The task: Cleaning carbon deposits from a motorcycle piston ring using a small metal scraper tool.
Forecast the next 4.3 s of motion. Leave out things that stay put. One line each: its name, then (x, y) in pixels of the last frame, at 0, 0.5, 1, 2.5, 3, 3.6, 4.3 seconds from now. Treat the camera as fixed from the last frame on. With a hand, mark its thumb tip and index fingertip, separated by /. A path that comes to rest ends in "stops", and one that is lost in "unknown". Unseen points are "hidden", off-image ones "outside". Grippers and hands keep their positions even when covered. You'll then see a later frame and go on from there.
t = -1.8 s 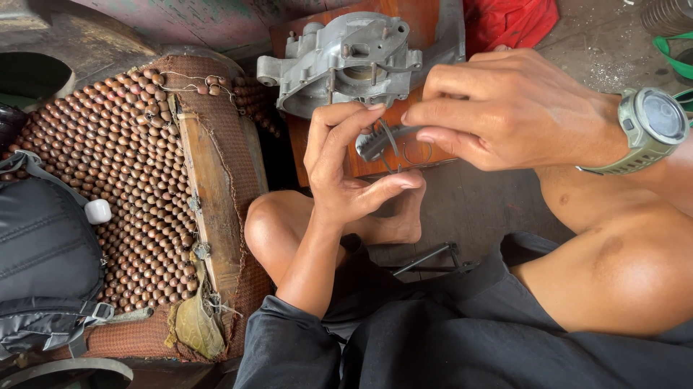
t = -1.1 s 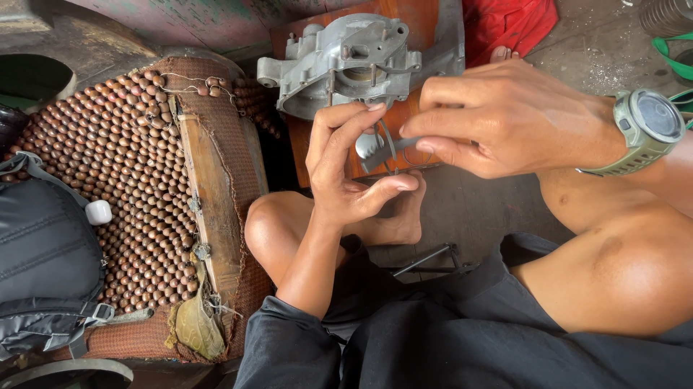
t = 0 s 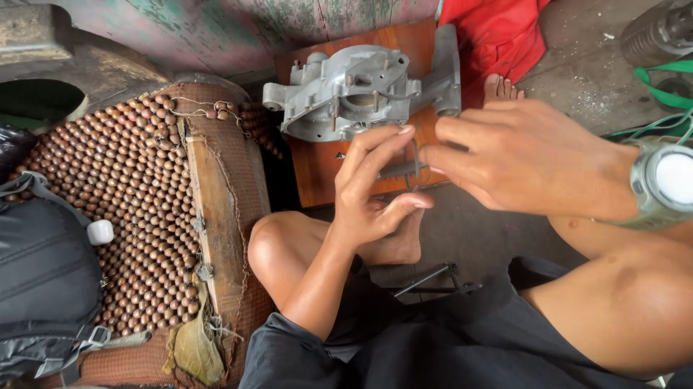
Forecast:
thin metal piston ring: (412, 165) (401, 149) (411, 150) (421, 148) (410, 148) (416, 157) (415, 158)
small dark gray cleaning brush: (416, 166) (418, 152) (417, 147) (420, 140) (419, 140) (419, 144) (413, 141)
left hand: (428, 204)/(408, 133) (413, 183)/(397, 121) (424, 185)/(394, 122) (427, 184)/(381, 126) (416, 180)/(375, 121) (434, 188)/(401, 126) (433, 183)/(400, 132)
right hand: (442, 164)/(443, 157) (434, 157)/(434, 147) (430, 149)/(422, 137) (436, 141)/(424, 130) (437, 142)/(431, 131) (438, 144)/(424, 128) (449, 134)/(401, 124)

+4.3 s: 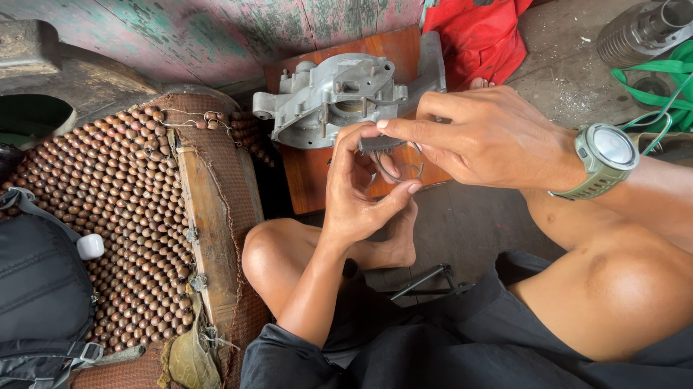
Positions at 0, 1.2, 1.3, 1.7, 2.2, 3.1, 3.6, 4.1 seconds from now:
thin metal piston ring: (398, 157) (391, 141) (390, 141) (387, 143) (370, 141) (359, 139) (369, 144) (347, 140)
small dark gray cleaning brush: (396, 140) (411, 117) (410, 119) (405, 124) (404, 120) (399, 122) (396, 132) (395, 130)
left hand: (418, 180)/(383, 132) (399, 175)/(340, 117) (402, 174)/(337, 115) (402, 176)/(331, 113) (391, 166)/(326, 116) (380, 160)/(316, 129) (391, 166)/(324, 132) (370, 158)/(305, 139)
right hand: (431, 133)/(384, 125) (422, 121)/(407, 97) (423, 127)/(415, 111) (427, 133)/(416, 114) (426, 127)/(419, 111) (415, 133)/(414, 115) (407, 142)/(395, 119) (414, 141)/(406, 123)

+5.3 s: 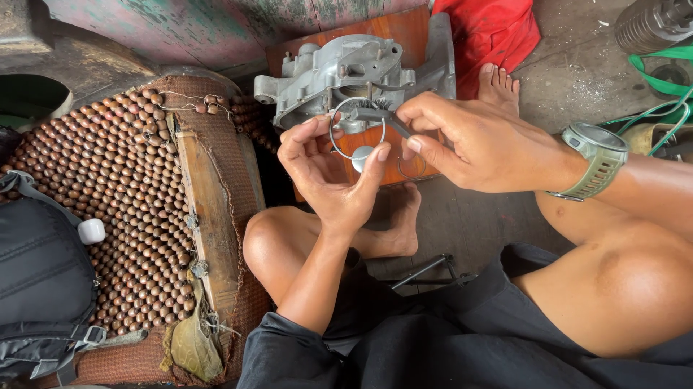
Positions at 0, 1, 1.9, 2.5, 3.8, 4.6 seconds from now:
thin metal piston ring: (357, 129) (372, 133) (383, 137) (366, 131) (371, 133) (366, 132)
left hand: (382, 148)/(319, 125) (396, 157)/(331, 128) (407, 163)/(346, 128) (392, 154)/(327, 127) (397, 157)/(332, 128) (391, 155)/(324, 131)
right hand: (414, 141)/(408, 125) (415, 147)/(410, 131) (416, 152)/(412, 135) (413, 155)/(413, 143) stops

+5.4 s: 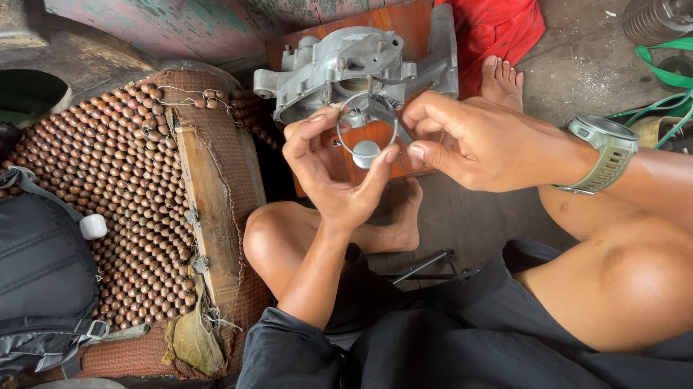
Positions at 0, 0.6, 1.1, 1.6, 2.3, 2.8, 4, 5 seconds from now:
thin metal piston ring: (367, 125) (369, 126) (380, 126) (392, 124) (391, 122) (376, 121) (386, 120) (386, 120)
left hand: (393, 149)/(324, 122) (394, 152)/(325, 123) (400, 157)/(336, 124) (406, 163)/(342, 121) (402, 160)/(340, 119) (395, 155)/(326, 118) (396, 156)/(326, 111) (396, 154)/(325, 109)

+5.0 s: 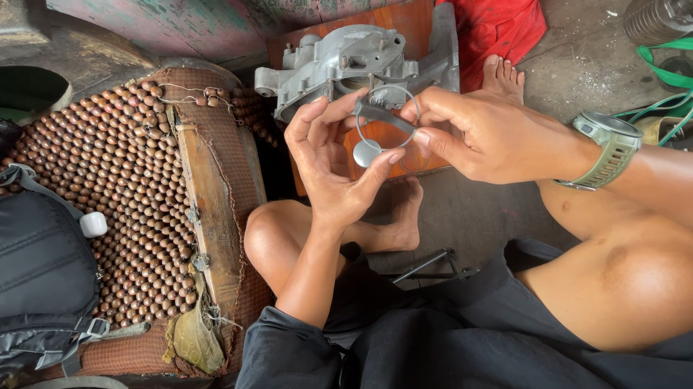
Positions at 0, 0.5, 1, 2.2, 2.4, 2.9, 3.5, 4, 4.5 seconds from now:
thin metal piston ring: (388, 118) (383, 118) (389, 119) (396, 123) (397, 124) (401, 130) (398, 128) (401, 128) (404, 127)
small dark gray cleaning brush: (401, 124) (409, 102) (412, 108) (417, 121) (421, 113) (417, 119) (417, 107) (419, 130) (416, 107)
left hand: (398, 152)/(327, 106) (396, 153)/(323, 104) (404, 153)/(328, 97) (407, 157)/(336, 92) (408, 160)/(338, 92) (410, 165)/(338, 91) (409, 164)/(336, 93) (400, 167)/(338, 91) (405, 161)/(351, 93)
right hand: (424, 134)/(414, 121) (434, 108)/(418, 93) (435, 115)/(424, 99) (435, 130)/(429, 114) (439, 122)/(433, 107) (438, 120)/(429, 108) (442, 109)/(433, 94) (448, 115)/(434, 111) (442, 103)/(421, 91)

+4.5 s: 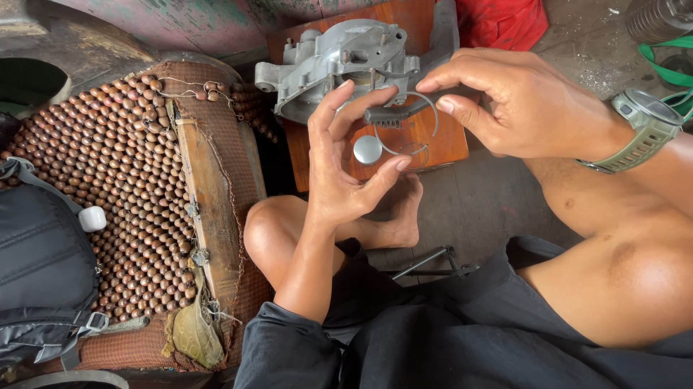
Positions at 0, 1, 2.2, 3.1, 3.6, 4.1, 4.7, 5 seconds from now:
thin metal piston ring: (406, 123) (396, 125) (392, 127) (395, 130) (400, 137) (404, 138) stops
small dark gray cleaning brush: (418, 104) (412, 105) (408, 106) (412, 114) (422, 136) (416, 121) (418, 136) (418, 121)
left hand: (406, 157)/(354, 89) (413, 159)/(359, 88) (412, 150)/(355, 88) (417, 159)/(353, 92) (416, 168)/(354, 94) (421, 171)/(361, 97) (418, 170)/(358, 97) (423, 172)/(363, 100)
right hand: (444, 100)/(423, 88) (438, 98)/(410, 94) (435, 101)/(407, 96) (437, 113)/(428, 102) (442, 130)/(437, 122) (439, 119)/(429, 109) (440, 130)/(434, 122) (441, 119)/(433, 111)

